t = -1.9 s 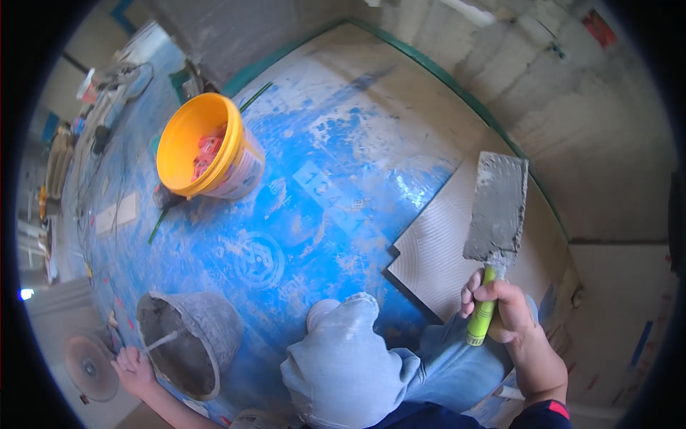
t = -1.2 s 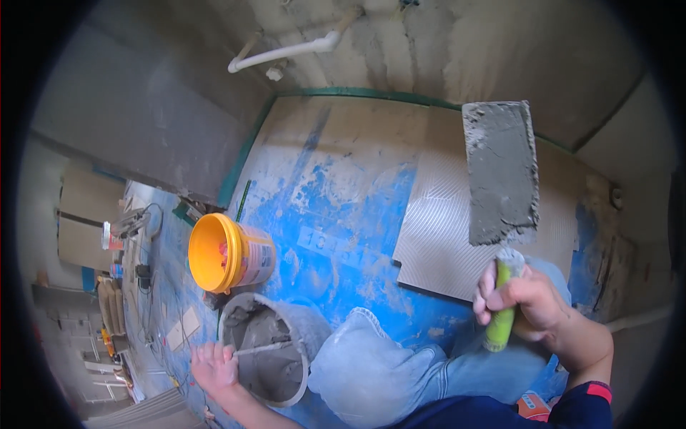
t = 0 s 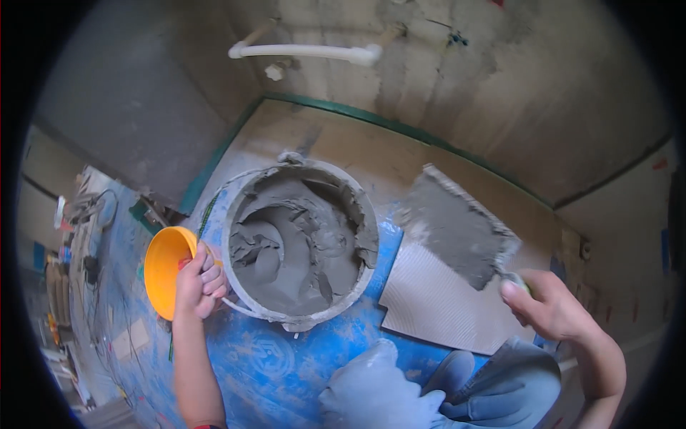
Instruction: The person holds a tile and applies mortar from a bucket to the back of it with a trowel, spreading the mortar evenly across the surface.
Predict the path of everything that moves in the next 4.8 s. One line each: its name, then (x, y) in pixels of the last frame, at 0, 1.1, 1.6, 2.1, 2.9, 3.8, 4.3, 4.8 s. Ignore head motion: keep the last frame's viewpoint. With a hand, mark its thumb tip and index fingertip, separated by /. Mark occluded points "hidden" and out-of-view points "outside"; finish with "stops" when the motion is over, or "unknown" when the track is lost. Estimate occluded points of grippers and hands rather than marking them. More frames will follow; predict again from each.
green-handled trowel: (463, 232) (378, 205) (432, 159) (428, 269) (388, 268) (490, 240) (424, 166) (429, 184)
grey mortar bucket: (300, 242) (303, 241) (358, 226) (360, 232) (376, 226) (360, 234) (377, 233) (383, 236)
left hand: (201, 242)/(202, 268) (212, 234)/(229, 237) (280, 173)/(286, 186) (308, 169)/(302, 187) (328, 163)/(318, 177) (297, 167)/(288, 166) (329, 161)/(320, 178) (338, 163)/(329, 178)
right hand: (505, 287)/(519, 306) (424, 247)/(450, 234) (465, 176)/(481, 173) (449, 261)/(477, 269) (416, 275)/(425, 291) (495, 287)/(512, 284) (470, 207)/(484, 192) (435, 218)/(456, 222)

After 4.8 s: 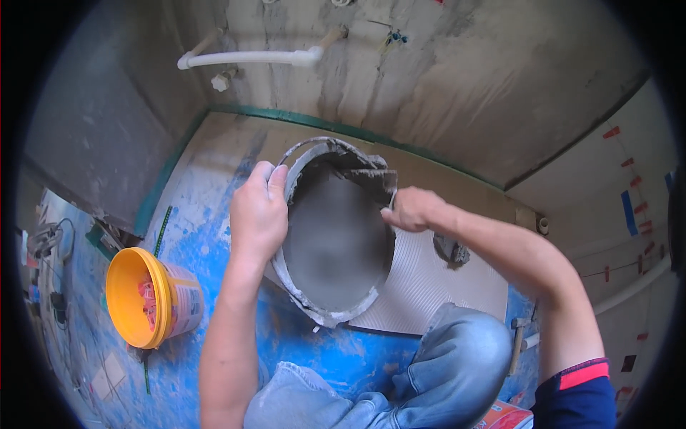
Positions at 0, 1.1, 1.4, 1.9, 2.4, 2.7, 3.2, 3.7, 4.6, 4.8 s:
green-handled trowel: (373, 181) (372, 236) (462, 253) (369, 187) (357, 219) (363, 238) (363, 247) (364, 245) (366, 241) (366, 271)
grey mortar bucket: (334, 234) (308, 236) (321, 234) (336, 232) (328, 234) (336, 232) (334, 235) (324, 236) (339, 234) (340, 235)
left hand: (283, 167)/(276, 183) (240, 170)/(232, 173) (246, 168)/(243, 180) (277, 171)/(269, 187) (280, 173)/(272, 190) (280, 169)/(272, 186) (269, 172)/(263, 187) (266, 170)/(263, 184) (299, 165)/(290, 184) (300, 166)/(291, 185)
right hand: (382, 213)/(403, 215) (429, 276)/(441, 288) (478, 286)/(489, 287) (404, 198)/(417, 193) (383, 230)/(402, 226) (383, 249)/(402, 248) (420, 249)/(426, 264) (492, 283)/(505, 282) (389, 253)/(407, 249) (390, 277)/(405, 276)

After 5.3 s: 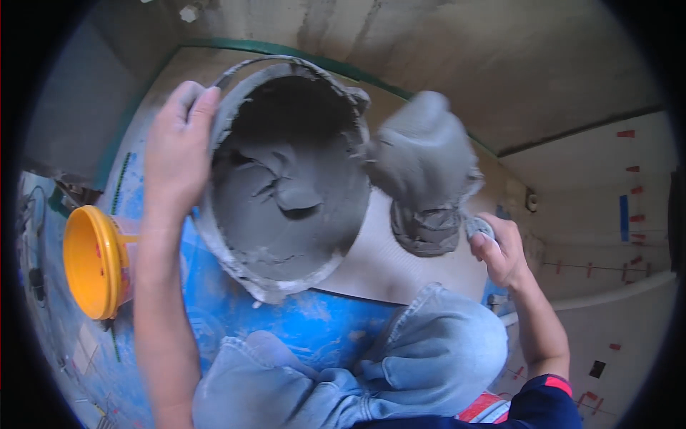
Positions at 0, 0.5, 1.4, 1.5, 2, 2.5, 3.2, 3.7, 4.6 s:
green-handled trowel: (434, 172) (486, 204) (293, 183) (298, 181) (321, 167) (471, 189) (455, 168) (297, 193) (480, 216)
grey mortar bucket: (285, 180) (293, 178) (296, 178) (298, 179) (299, 175) (294, 174) (290, 174) (299, 180) (283, 172)
left hand: (217, 89)/(207, 115) (224, 84)/(211, 110) (234, 87)/(223, 111) (233, 87)/(224, 111) (237, 80)/(228, 104) (214, 74)/(214, 104) (220, 77)/(208, 107) (231, 88)/(224, 111) (186, 83)/(193, 104)
right hand: (466, 238)/(472, 246) (467, 263)/(482, 267) (311, 190)/(323, 221) (315, 190)/(327, 218) (378, 199)/(384, 225) (476, 234)/(491, 240) (456, 231)/(467, 227) (321, 196)/(345, 212) (477, 262)/(494, 267)

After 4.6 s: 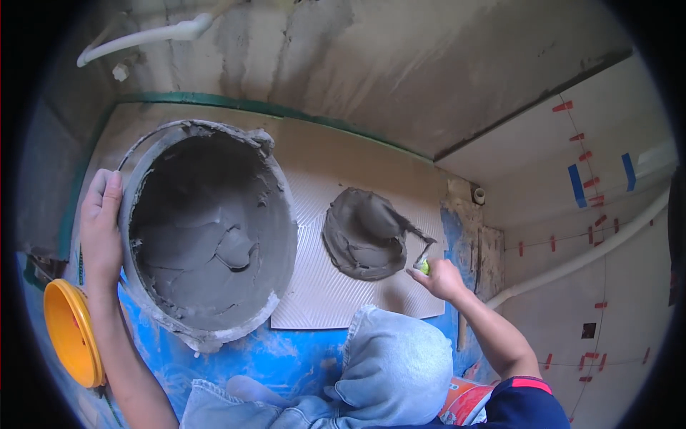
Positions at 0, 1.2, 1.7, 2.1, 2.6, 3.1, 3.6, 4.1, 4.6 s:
green-handled trowel: (405, 230) (411, 228) (365, 246) (385, 246) (410, 233) (367, 216) (373, 201) (350, 184) (407, 183)
grey mortar bucket: (209, 234) (153, 242) (141, 249) stops
left hand: (111, 171)/(121, 188) (68, 241)/(74, 238) (66, 242)/(75, 240) (69, 289)/(60, 284) (254, 273)/(237, 264) (262, 260)/(255, 269) (258, 266)/(252, 274) stops
right hand: (412, 272)/(430, 272) (431, 275)/(442, 270) (381, 272)/(403, 269) (411, 252)/(426, 274) (437, 250)/(440, 267) (386, 222)/(382, 244) (385, 208)/(401, 208) (352, 199)/(367, 204) (412, 194)/(419, 216)

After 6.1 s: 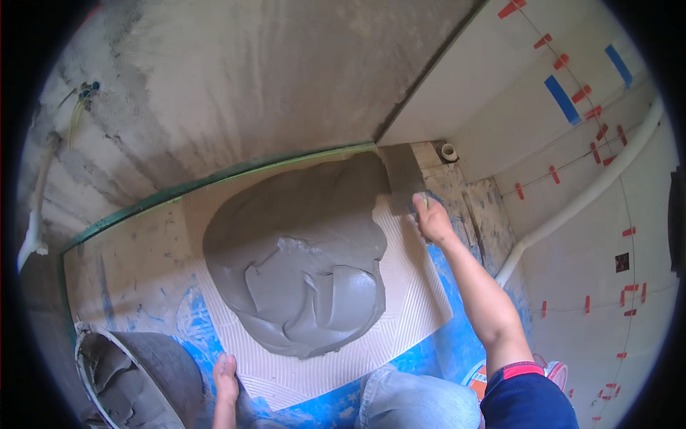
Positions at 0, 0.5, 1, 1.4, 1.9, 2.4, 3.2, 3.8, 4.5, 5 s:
green-handled trowel: (405, 180) (407, 188) (327, 198) (280, 228) (247, 214) (367, 193) (249, 216) (291, 199) (212, 315) (198, 225)
left hand: (230, 356)/(235, 359) (232, 356)/(239, 358) (232, 355)/(235, 353) (233, 356)/(238, 355) (237, 353)/(240, 357) (238, 354)/(242, 358) (242, 349)/(244, 354) stops
right hand: (412, 198)/(419, 205) (413, 203)/(413, 215) (345, 203)/(342, 225) (283, 240)/(301, 237) (263, 207)/(269, 232) (382, 196)/(380, 213) (271, 230)/(279, 211) (311, 199)/(322, 220) (233, 301)/(260, 311) (212, 223)/(242, 233)

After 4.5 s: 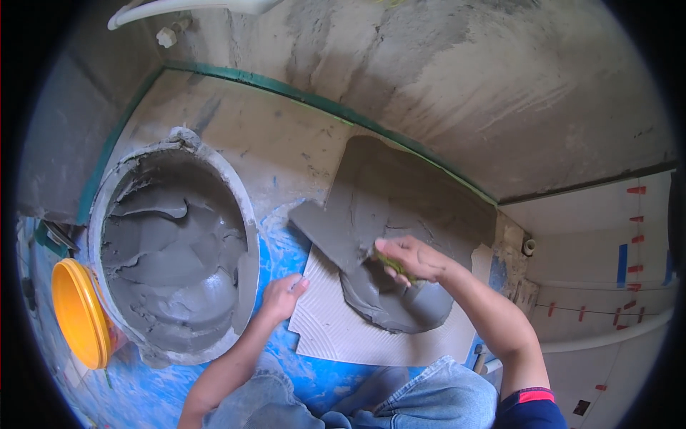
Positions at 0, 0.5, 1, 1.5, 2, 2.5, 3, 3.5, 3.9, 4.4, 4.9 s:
green-handled trowel: (338, 238) (373, 160) (394, 178) (440, 243) (470, 276) (452, 307) (412, 324) (458, 299) (383, 303) (400, 223) (418, 274)
left hand: (306, 282)/(297, 286) (310, 282)/(301, 285) (305, 283)/(295, 288) (302, 281)/(292, 287) (295, 277)/(287, 288) (293, 276)/(288, 286) (298, 276)/(296, 282) (301, 278)/(298, 285) (297, 277)/(295, 282) (300, 273)/(303, 275) (290, 273)/(291, 287)
right hand: (378, 242)/(384, 265) (393, 171)/(402, 196) (408, 189)/(415, 201) (460, 249)/(452, 272) (477, 291)/(486, 298) (461, 335)/(472, 335) (436, 354)/(424, 374) (466, 319)/(480, 318) (414, 329)/(415, 349) (423, 242)/(439, 244) (430, 297)/(447, 291)

